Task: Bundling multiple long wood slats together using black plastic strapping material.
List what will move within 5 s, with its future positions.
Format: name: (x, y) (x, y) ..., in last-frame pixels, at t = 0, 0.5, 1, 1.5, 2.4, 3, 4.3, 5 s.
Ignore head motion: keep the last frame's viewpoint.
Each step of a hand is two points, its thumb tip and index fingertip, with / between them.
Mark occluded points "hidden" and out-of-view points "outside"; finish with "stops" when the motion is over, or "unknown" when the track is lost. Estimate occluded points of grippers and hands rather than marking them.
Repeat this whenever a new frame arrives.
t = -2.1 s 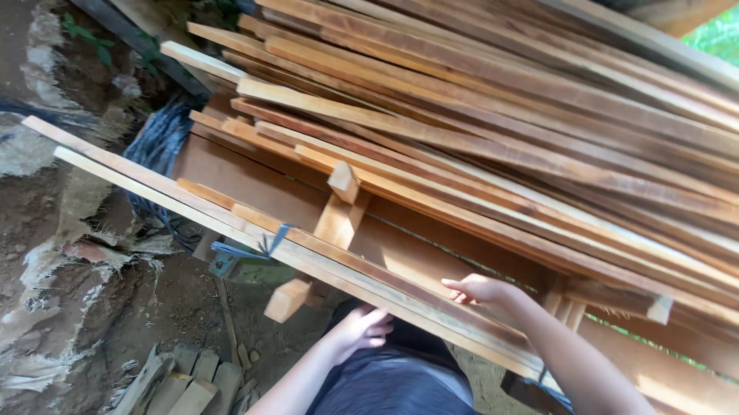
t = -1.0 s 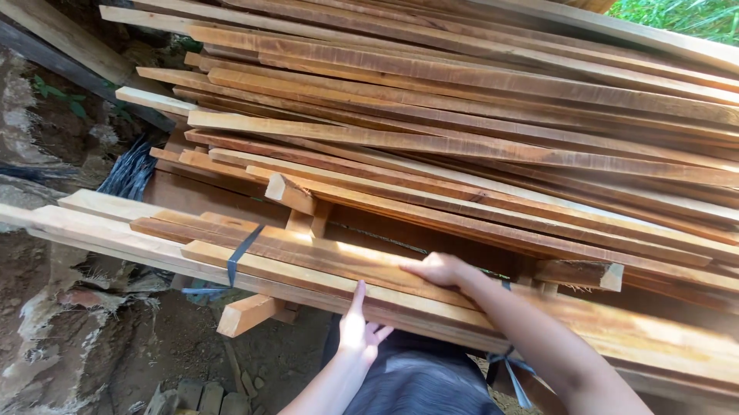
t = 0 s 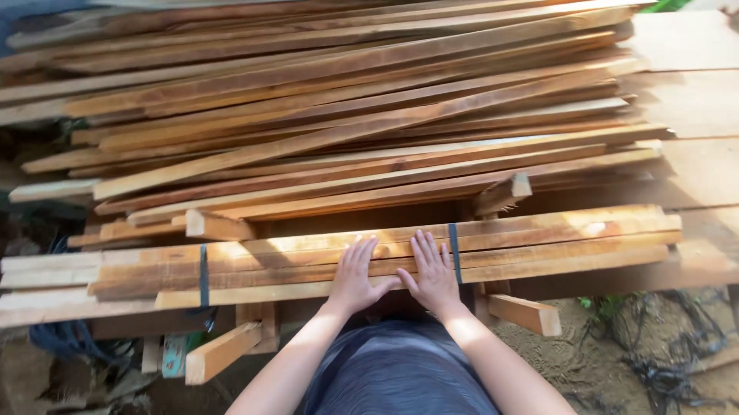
strapped bundle of wood slats: (337, 265) (344, 257) (347, 249) (352, 240) (373, 238) (347, 259) (312, 263) (319, 295)
left hand: (398, 285)/(377, 241) (390, 287)/(389, 236) (406, 265)/(393, 223) (428, 239)/(416, 207) (492, 225)/(460, 214) (382, 286)/(384, 283) (243, 277)/(266, 288) (249, 318)/(284, 321)
right hand: (398, 272)/(411, 239) (401, 260)/(413, 228) (402, 238)/(423, 206) (455, 238)/(448, 240) (485, 234)/(463, 262) (450, 287)/(454, 298) (298, 251)/(331, 252) (305, 304)/(337, 267)

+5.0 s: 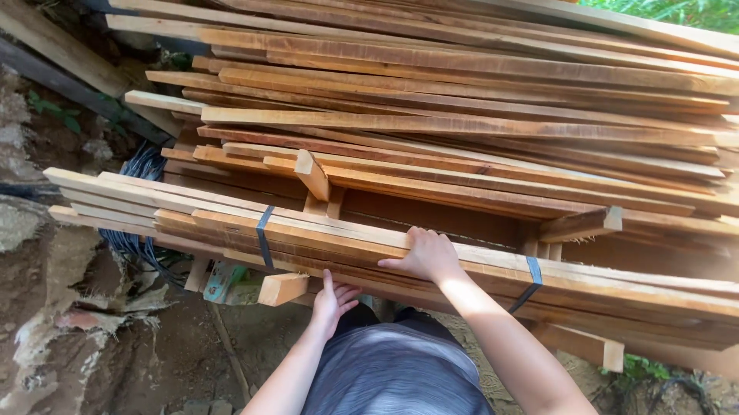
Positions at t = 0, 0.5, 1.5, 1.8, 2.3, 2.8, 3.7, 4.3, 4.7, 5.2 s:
strapped bundle of wood slats: (387, 263) (381, 271) (401, 265) (429, 267) (438, 266) (431, 268) (412, 259) (427, 267) (397, 272) (384, 274)
left hand: (322, 265)/(342, 279) (381, 297)/(375, 242) (527, 244)/(498, 250) (594, 278)/(536, 276) (604, 278)/(543, 274) (577, 280)/(539, 282) (532, 306)/(537, 276) (556, 304)/(557, 280) (422, 304)/(418, 244) (372, 287)/(387, 258)
right hand: (381, 265)/(412, 241) (384, 294)/(406, 261) (502, 315)/(502, 311) (547, 293)/(522, 314) (577, 275)/(528, 284) (577, 282)/(533, 292) (503, 282)/(499, 280) (509, 315)/(502, 318) (438, 318)/(455, 262) (428, 307)/(443, 277)

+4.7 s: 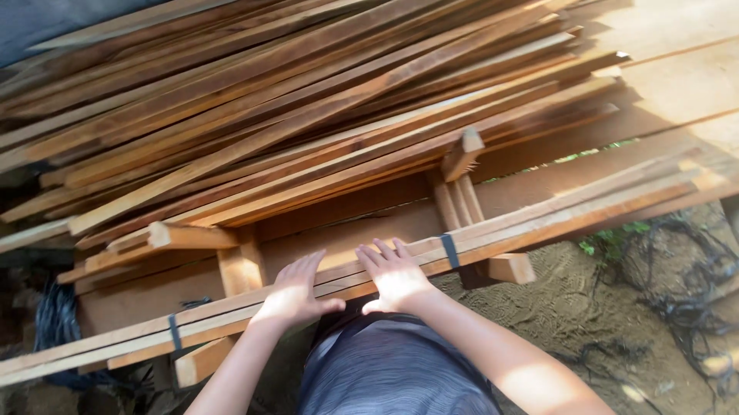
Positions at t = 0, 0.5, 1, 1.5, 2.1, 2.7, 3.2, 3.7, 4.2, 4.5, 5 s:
strapped bundle of wood slats: (318, 288) (311, 294) (308, 301) (305, 305) (296, 311) (270, 326) (282, 311) (286, 317) (280, 303) (292, 280) (304, 277)
left hand: (345, 308)/(322, 252) (308, 312)/(308, 278) (300, 308)/(303, 278) (315, 315)/(302, 281) (256, 349)/(271, 343) (215, 317)/(253, 316) (224, 310)/(259, 319) (237, 317)/(267, 315) (251, 308)/(268, 308) (267, 280)/(281, 298) (280, 280)/(300, 296)
right hand: (366, 313)/(359, 253) (361, 305)/(365, 268) (319, 310)/(347, 271) (306, 302)/(345, 278) (252, 313)/(282, 299) (220, 327)/(255, 311) (269, 291)/(286, 289) (304, 281)/(325, 285) (302, 264)/(331, 265) (326, 250)/(341, 249) (303, 253)/(324, 234)

